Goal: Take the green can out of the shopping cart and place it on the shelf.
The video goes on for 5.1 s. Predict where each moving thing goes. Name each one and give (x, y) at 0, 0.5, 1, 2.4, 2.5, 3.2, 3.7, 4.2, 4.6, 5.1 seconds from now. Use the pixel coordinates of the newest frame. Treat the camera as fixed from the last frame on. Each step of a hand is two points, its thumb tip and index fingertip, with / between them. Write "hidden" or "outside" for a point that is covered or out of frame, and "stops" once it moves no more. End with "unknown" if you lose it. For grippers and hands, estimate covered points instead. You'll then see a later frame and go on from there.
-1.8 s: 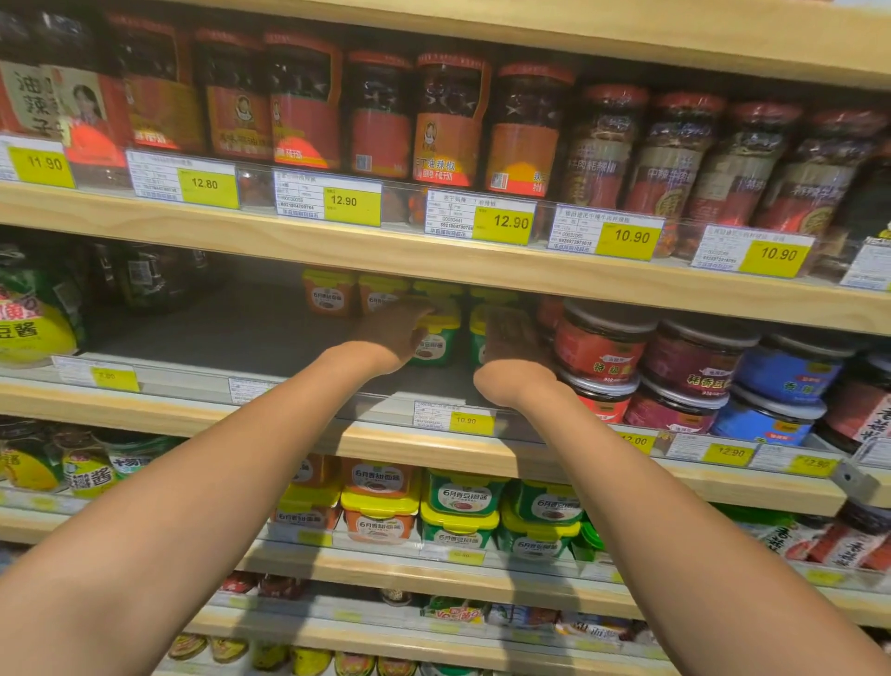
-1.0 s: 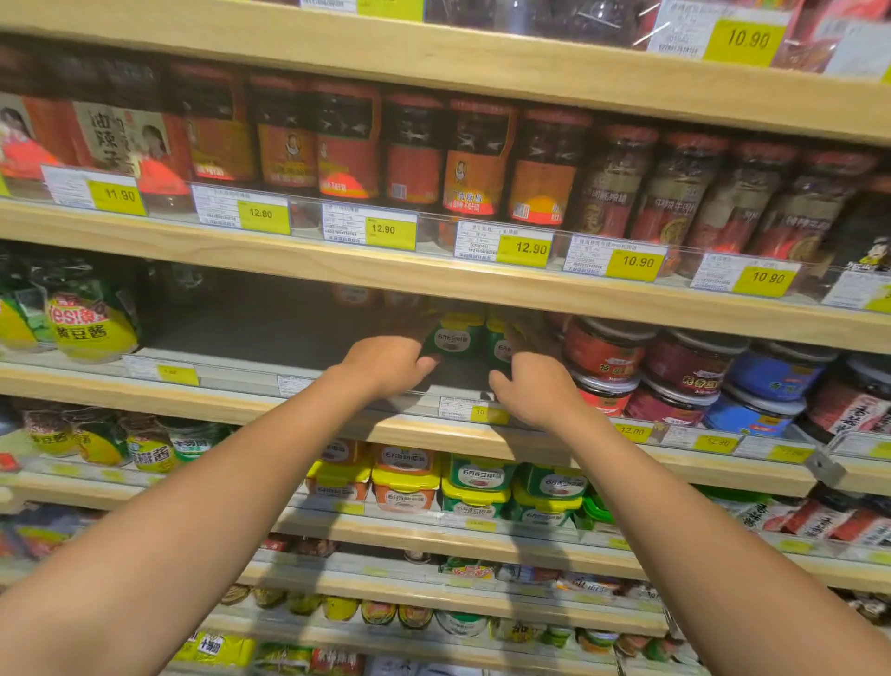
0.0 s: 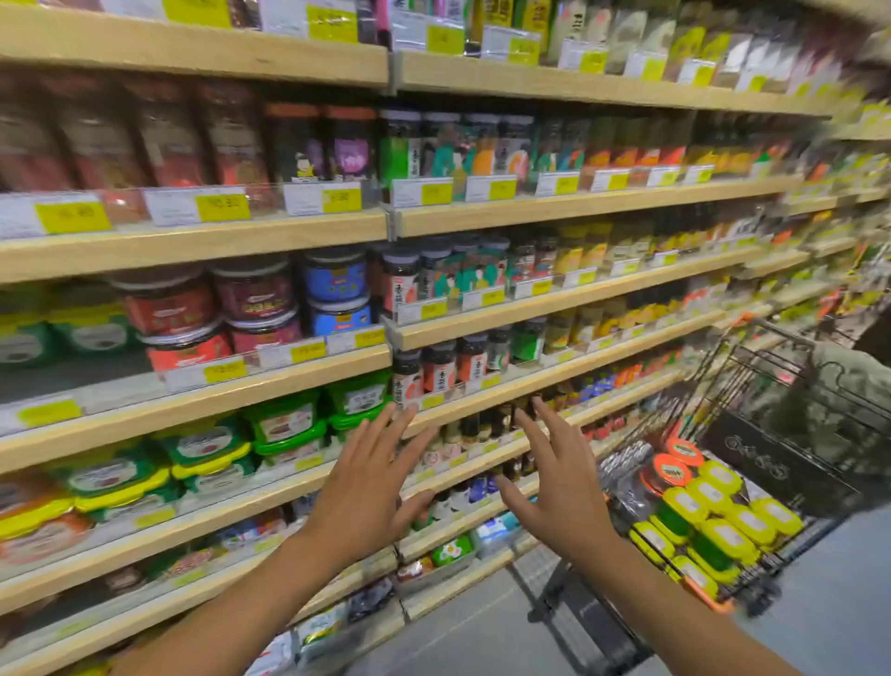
green tub with yellow lid: (681, 510) (681, 510) (681, 510) (681, 500) (680, 500) (666, 485) (675, 435) (661, 354) (594, 357) (448, 446)
green tub with yellow lid: (723, 546) (723, 546) (723, 546) (729, 537) (727, 541) (719, 546) (735, 446) (718, 337) (675, 317) (571, 358)
left hand: (434, 487)/(431, 425) (638, 517)/(638, 470) (688, 481)/(688, 449) (707, 507)/(658, 480) (707, 506)/(662, 480) (691, 493)/(653, 464) (700, 442)/(662, 415) (682, 362)/(648, 332) (621, 366)/(569, 331) (487, 465)/(410, 401)
right hand: (498, 473)/(517, 412) (719, 530)/(745, 502) (777, 505)/(799, 502) (755, 521)/(739, 498) (756, 529)/(729, 500) (745, 544)/(708, 507) (750, 449)/(728, 428) (729, 350)/(704, 327) (689, 330)/(642, 306) (585, 371)/(523, 326)

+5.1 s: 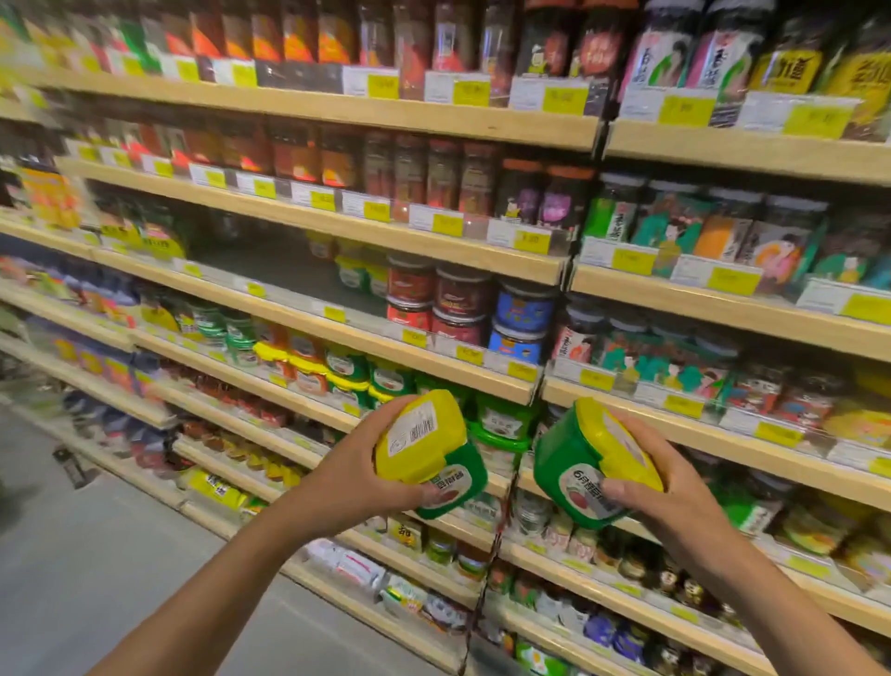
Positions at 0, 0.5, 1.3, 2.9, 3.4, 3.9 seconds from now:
green tub with yellow lid: (432, 452) (297, 365) (286, 295) (251, 294) (253, 289) (266, 272)
green tub with yellow lid: (594, 463) (433, 371) (355, 296) hidden hidden (338, 248)
left hand: (440, 487)/(427, 397) (312, 392)/(296, 321) (288, 313)/(292, 269) (247, 307)/(262, 269) (249, 300)/(265, 264) (260, 283)/(277, 247)
right hand: (603, 488)/(599, 413) (425, 381)/(439, 328) (340, 291)/(354, 264) unknown

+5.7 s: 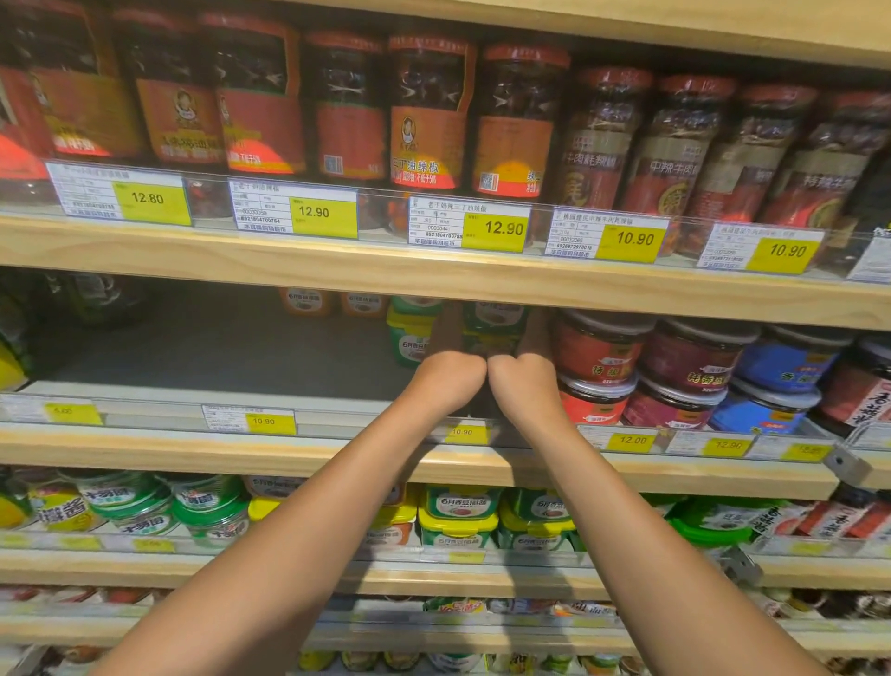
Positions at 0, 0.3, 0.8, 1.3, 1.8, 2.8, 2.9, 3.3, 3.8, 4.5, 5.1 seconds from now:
left hand: (460, 376)/(466, 380) (449, 376)/(455, 386) (470, 351)/(481, 323) (448, 376)/(452, 344) (595, 509)/(597, 408) outside outside outside outside outside outside
right hand: (495, 363)/(493, 379) (502, 367)/(488, 387) (486, 346)/(490, 333) (483, 374)/(501, 397) (661, 495)/(688, 407) outside outside outside outside outside outside

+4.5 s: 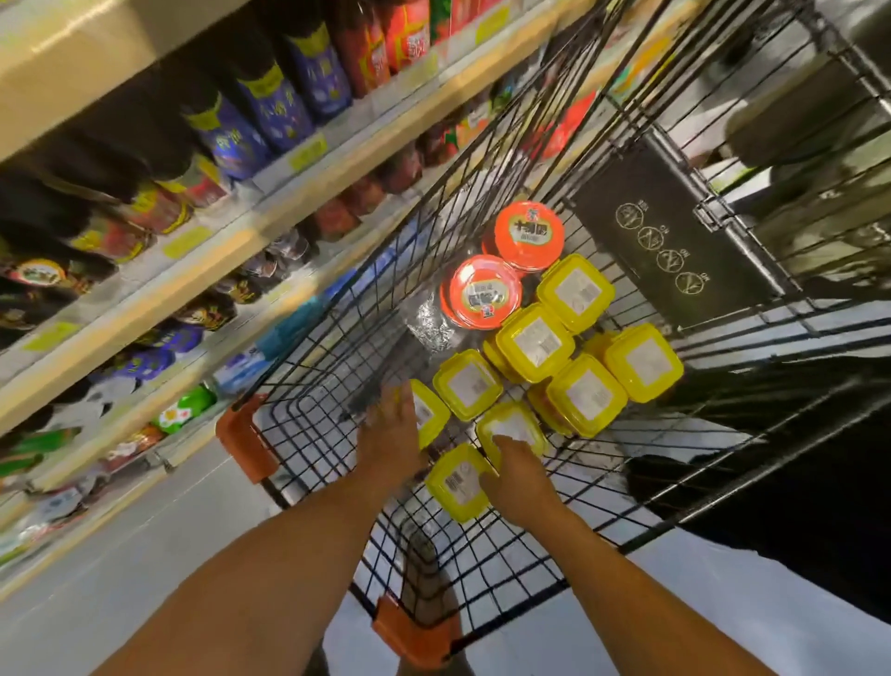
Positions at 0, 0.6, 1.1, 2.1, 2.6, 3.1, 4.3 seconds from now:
green tub with yellow lid: (423, 413) (393, 416) (385, 401) hidden hidden hidden hidden
left hand: (431, 451)/(401, 376) (401, 462)/(374, 379) (395, 451)/(364, 354) unknown
right hand: (481, 472)/(498, 436) (475, 494)/(465, 476) (469, 532)/(438, 446) unknown

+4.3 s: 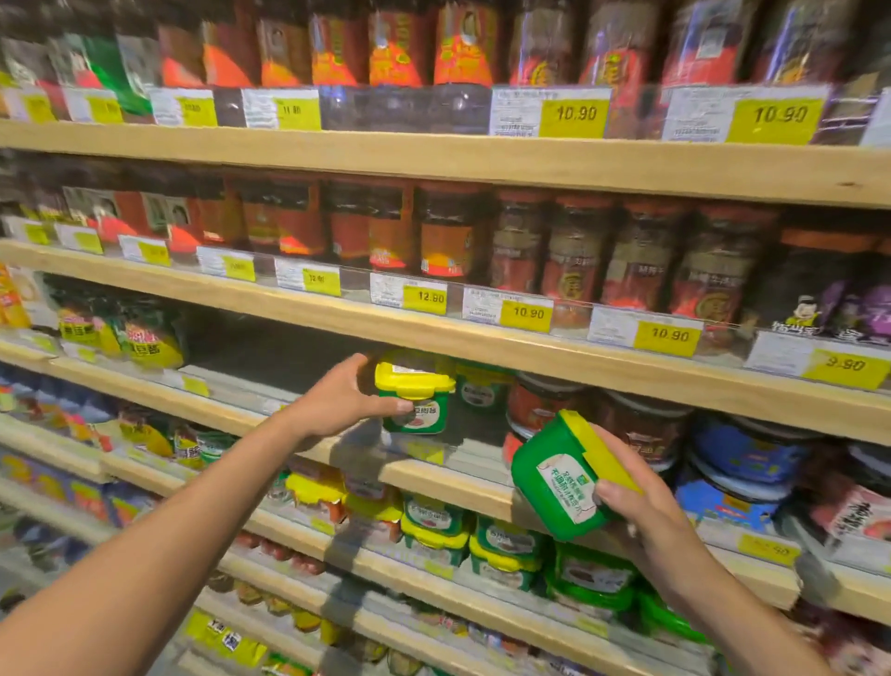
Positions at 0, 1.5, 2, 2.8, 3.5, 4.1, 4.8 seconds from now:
green tub with yellow lid: (415, 394) (357, 388) (355, 389) (357, 389) (364, 390) (390, 394) (388, 402)
green tub with yellow lid: (574, 475) (403, 391) (413, 399) (415, 403) (415, 402) (446, 407) (455, 418)
left hand: (410, 410)/(396, 378) (349, 400)/(359, 368) (351, 395)/(327, 399) (347, 395)/(350, 390) (359, 397)/(349, 399) (382, 405)/(380, 402) (498, 553)/(513, 488)
right hand: (597, 501)/(578, 429) (399, 389)/(434, 413) (407, 408)/(433, 407) (424, 405)/(452, 408) (425, 416)/(440, 401) (474, 443)/(465, 425) (612, 619)/(618, 548)

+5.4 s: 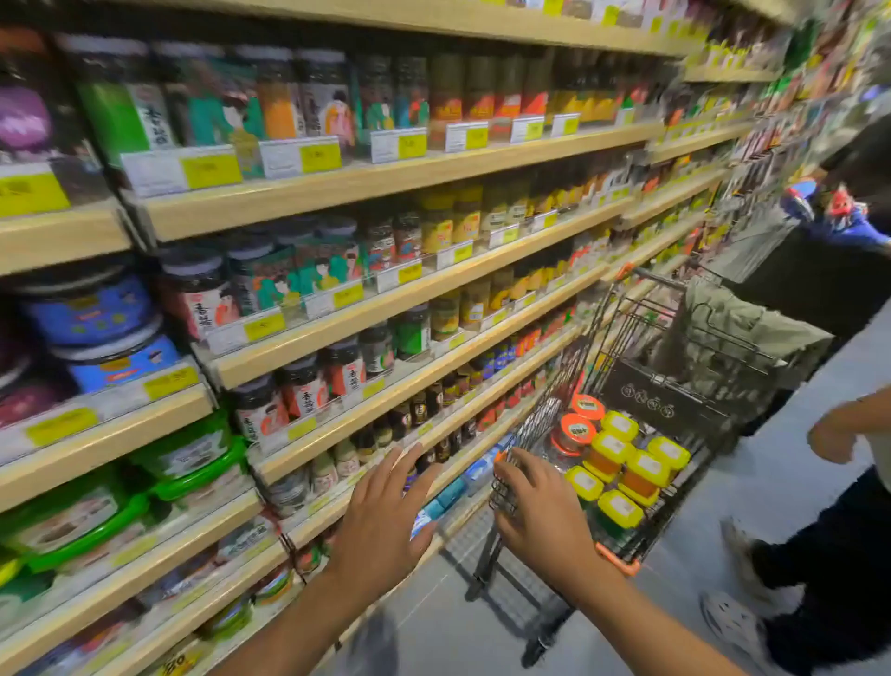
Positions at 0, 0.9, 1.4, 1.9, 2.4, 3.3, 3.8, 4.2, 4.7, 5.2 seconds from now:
green tub with yellow lid: (582, 485) (582, 485) (582, 485) (587, 486) (567, 490) (578, 460) (576, 369) (526, 357) (408, 478) outside
green tub with yellow lid: (618, 513) (618, 513) (618, 513) (617, 515) (605, 519) (613, 485) (613, 391) (576, 336) (489, 381) (284, 499)
left hand: (433, 534)/(433, 475) (584, 475)/(581, 448) (601, 485)/(580, 460) (602, 499)/(566, 469) (577, 506)/(548, 468) (589, 472)/(557, 439) (595, 374)/(558, 353) (546, 361)/(497, 344) (450, 503)/(369, 466) outside
right hand: (494, 515)/(495, 467) (629, 487)/(629, 465) (646, 499)/(627, 469) (633, 513)/(618, 484) (622, 519)/(610, 482) (617, 481)/(616, 456) (625, 388)/(616, 360) (600, 337)/(576, 308) (547, 392)/(476, 352) (338, 537)/(246, 454)

